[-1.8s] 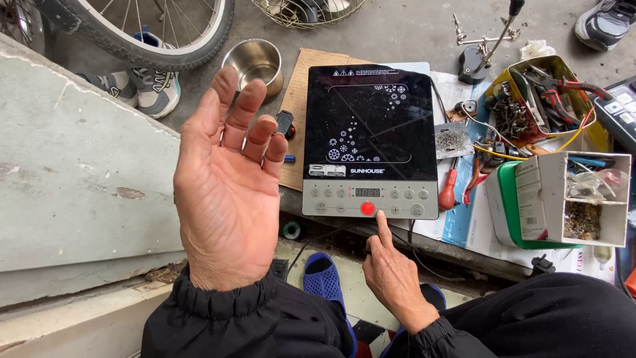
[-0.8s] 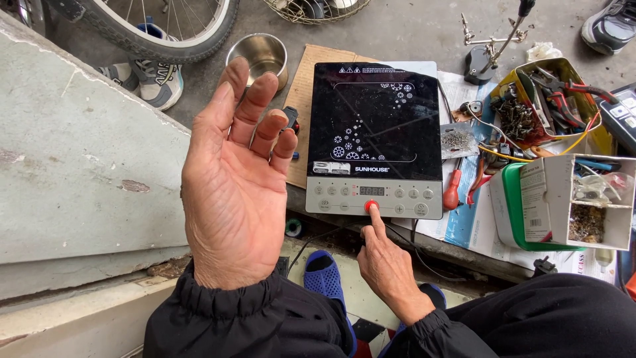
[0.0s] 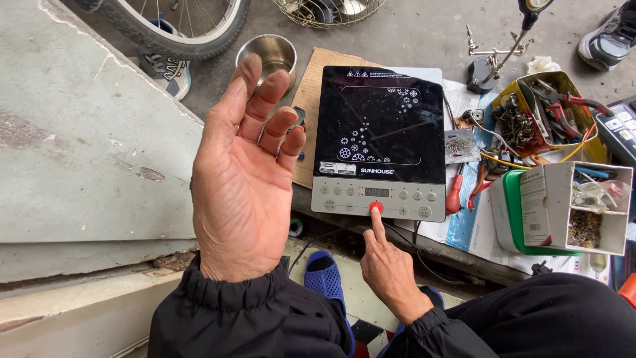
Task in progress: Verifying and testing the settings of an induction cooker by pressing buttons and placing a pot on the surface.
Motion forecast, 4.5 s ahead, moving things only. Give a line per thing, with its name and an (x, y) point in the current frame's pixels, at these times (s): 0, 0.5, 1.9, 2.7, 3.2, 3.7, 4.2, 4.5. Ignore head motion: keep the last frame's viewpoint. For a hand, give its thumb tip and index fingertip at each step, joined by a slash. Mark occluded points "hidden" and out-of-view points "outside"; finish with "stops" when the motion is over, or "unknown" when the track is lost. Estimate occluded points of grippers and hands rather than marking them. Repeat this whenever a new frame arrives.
left hand: (232, 95)/(255, 63) (315, 209)/(308, 204) (313, 212)/(312, 205) stops
right hand: (373, 252)/(375, 248) (374, 258)/(376, 252) (373, 255)/(376, 250) (376, 255)/(378, 248) (375, 253)/(376, 242) (376, 255)/(378, 248) (355, 255)/(354, 244) (350, 254)/(350, 244)

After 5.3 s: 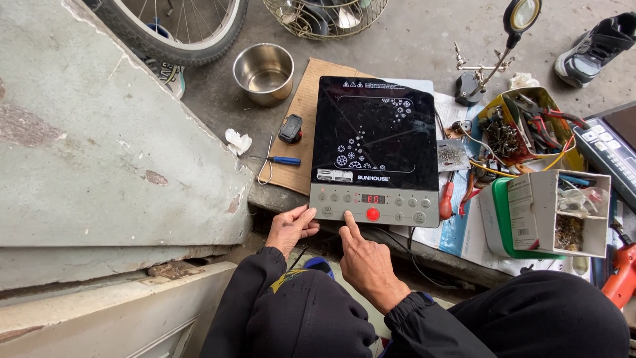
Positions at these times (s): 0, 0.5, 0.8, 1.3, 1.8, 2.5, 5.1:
square metal plate with solder scraps: (452, 156) (452, 156) (452, 156) (452, 156) (452, 156) (452, 156) (362, 144)
left hand: (313, 213)/(314, 207) (313, 212)/(312, 207) (313, 213)/(315, 208) (313, 213)/(313, 207) (313, 213)/(314, 208) (282, 146)/(269, 137) (364, 165)/(352, 116)
right hand: (351, 252)/(350, 236) (350, 251)/(350, 237) (349, 249)/(349, 238) (348, 249)/(350, 243) (348, 249)/(350, 237) (347, 247)/(348, 237) (344, 243)/(341, 253)

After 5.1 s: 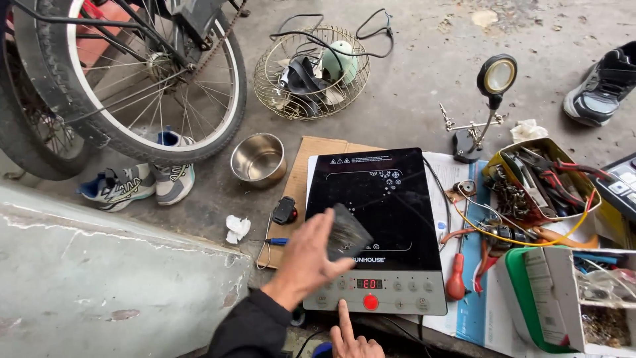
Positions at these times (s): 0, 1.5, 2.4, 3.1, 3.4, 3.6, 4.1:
square metal plate with solder scraps: (346, 233) (332, 186) (345, 189) (250, 200) (251, 202) (266, 185) (358, 189)
left hand: (346, 260)/(329, 208) (336, 214)/(316, 163) (348, 216)/(332, 166) (265, 206)/(239, 204) (265, 205)/(238, 204) (283, 196)/(259, 180) (359, 215)/(349, 169)
right hand: (350, 333)/(347, 346) (346, 339)/(347, 332) (351, 339)/(349, 332) (349, 327)/(349, 339) stops

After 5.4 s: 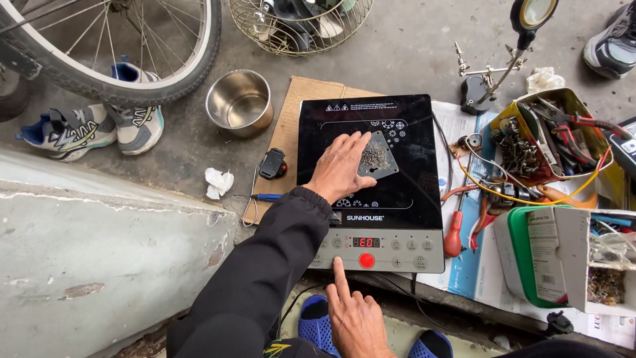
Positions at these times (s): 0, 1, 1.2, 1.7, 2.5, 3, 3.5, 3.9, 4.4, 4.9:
left hand: (370, 182)/(367, 133) (277, 301)/(247, 275) (271, 312)/(239, 284) outside/(149, 301) (301, 320)/(282, 255) (323, 302)/(306, 239) (314, 304)/(297, 242) (308, 309)/(291, 245) (288, 296)/(276, 236) (272, 298)/(261, 237)

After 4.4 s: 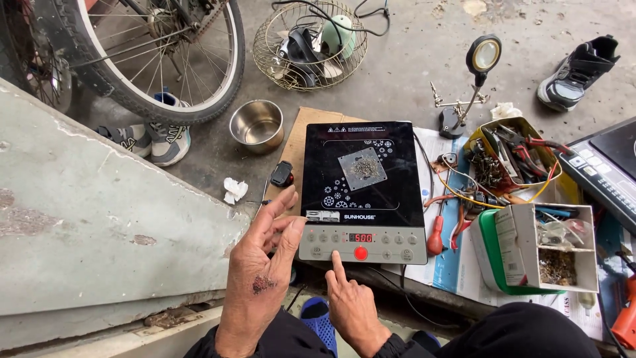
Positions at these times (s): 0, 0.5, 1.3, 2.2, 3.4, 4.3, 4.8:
square metal plate with solder scraps: (363, 169) (363, 169) (363, 169) (363, 169) (363, 169) (363, 169) (389, 88)
left hand: (303, 229)/(294, 193) (291, 230)/(283, 194) (316, 269)/(303, 251) (310, 269)/(307, 252) (330, 214)/(335, 205) (347, 196)/(351, 191) (338, 129)/(341, 123)
right hand: (337, 293)/(337, 286) (337, 285)/(337, 275) (349, 302)/(343, 286) (342, 297)/(341, 287) (408, 188)/(403, 183) (439, 212)/(433, 209) (456, 224)/(451, 219)

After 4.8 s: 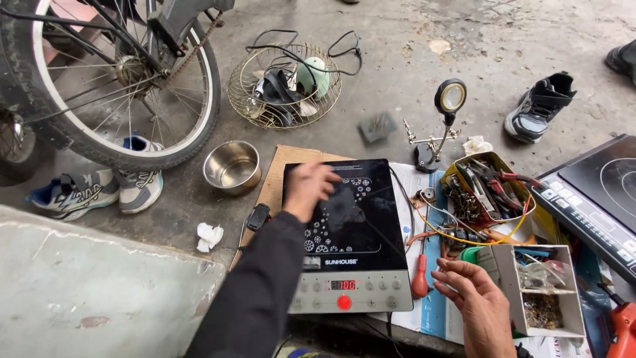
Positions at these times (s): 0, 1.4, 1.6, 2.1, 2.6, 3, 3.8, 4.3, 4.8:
small stainless steel pot: (233, 167) (312, 177) (344, 193) (353, 204) (357, 199) stops
square metal plate with solder scraps: (377, 126) (403, 107) stops
left hand: (326, 169)/(329, 161) (287, 193)/(293, 201) (317, 204)/(318, 218) (328, 215)/(328, 228) (315, 231)/(292, 197) outside (276, 268)/(247, 230) (285, 266)/(261, 221) (285, 264)/(262, 222)
right hand: (451, 274)/(446, 267) (427, 340)/(419, 330) (417, 352)/(410, 344) outside/(402, 353) outside outside (380, 348)/(381, 336) (380, 351)/(381, 340) (382, 355)/(382, 339)

